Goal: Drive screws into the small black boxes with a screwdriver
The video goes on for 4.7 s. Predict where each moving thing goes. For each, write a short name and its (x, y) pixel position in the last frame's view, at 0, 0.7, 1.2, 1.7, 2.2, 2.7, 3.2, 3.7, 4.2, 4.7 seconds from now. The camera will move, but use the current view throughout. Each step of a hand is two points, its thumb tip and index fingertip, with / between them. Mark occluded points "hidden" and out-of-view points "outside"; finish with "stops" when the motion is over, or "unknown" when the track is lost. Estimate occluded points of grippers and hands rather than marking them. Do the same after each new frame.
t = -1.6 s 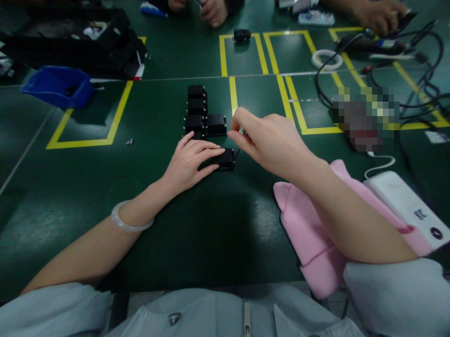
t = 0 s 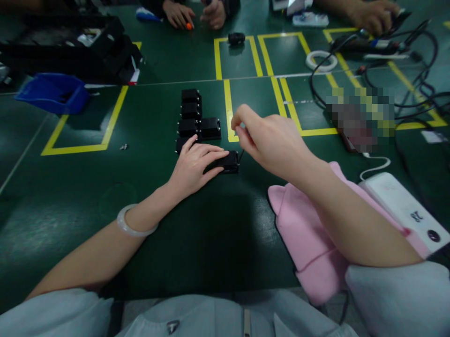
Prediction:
left hand: (221, 166)/(228, 154) (220, 167)/(229, 154) (220, 167)/(228, 154) (220, 167)/(229, 154) (219, 168)/(229, 154) (219, 167)/(229, 154) (219, 167)/(229, 154) (220, 168)/(228, 154) (219, 167)/(228, 154) (202, 153)/(209, 137)

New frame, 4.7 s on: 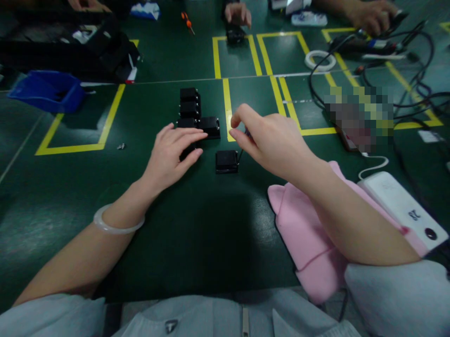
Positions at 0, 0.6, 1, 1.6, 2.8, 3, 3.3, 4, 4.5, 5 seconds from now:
small yellow-handled screwdriver: (245, 137) (244, 136) (244, 137) (244, 136) (242, 138) (241, 138) (240, 138) (234, 140) (227, 141) (222, 141)
small black box: (226, 161) (226, 161) (226, 161) (226, 161) (226, 161) (226, 161) (226, 161) (221, 163) (216, 165) (215, 165)
small black box: (188, 150) (159, 146) (160, 110) hidden (168, 98) stops
left hand: (201, 152)/(208, 137) (155, 151)/(150, 138) (159, 108)/(151, 103) unknown
right hand: (233, 131)/(234, 124) (239, 130)/(233, 124) (238, 131)/(232, 123) (237, 130)/(233, 123) (234, 132)/(233, 127) (233, 133)/(232, 126) (231, 134)/(231, 127) (230, 138)/(228, 132) (219, 138)/(222, 133) (217, 137)/(217, 131)

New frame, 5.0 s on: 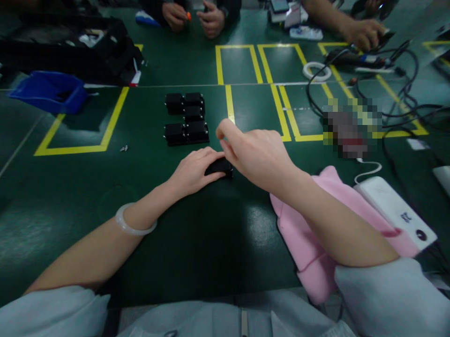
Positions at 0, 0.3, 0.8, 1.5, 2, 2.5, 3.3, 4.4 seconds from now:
small yellow-handled screwdriver: (229, 145) (234, 145) stops

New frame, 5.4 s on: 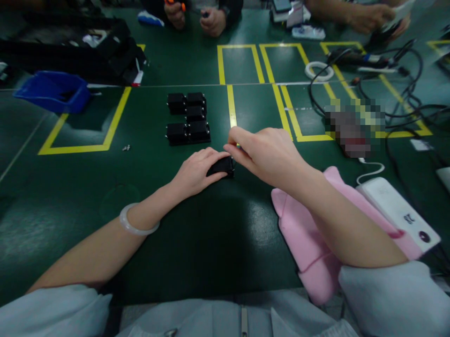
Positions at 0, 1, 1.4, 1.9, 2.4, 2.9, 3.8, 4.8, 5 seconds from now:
right hand: (229, 146)/(231, 142) (235, 143)/(228, 134) (232, 145)/(228, 139) stops

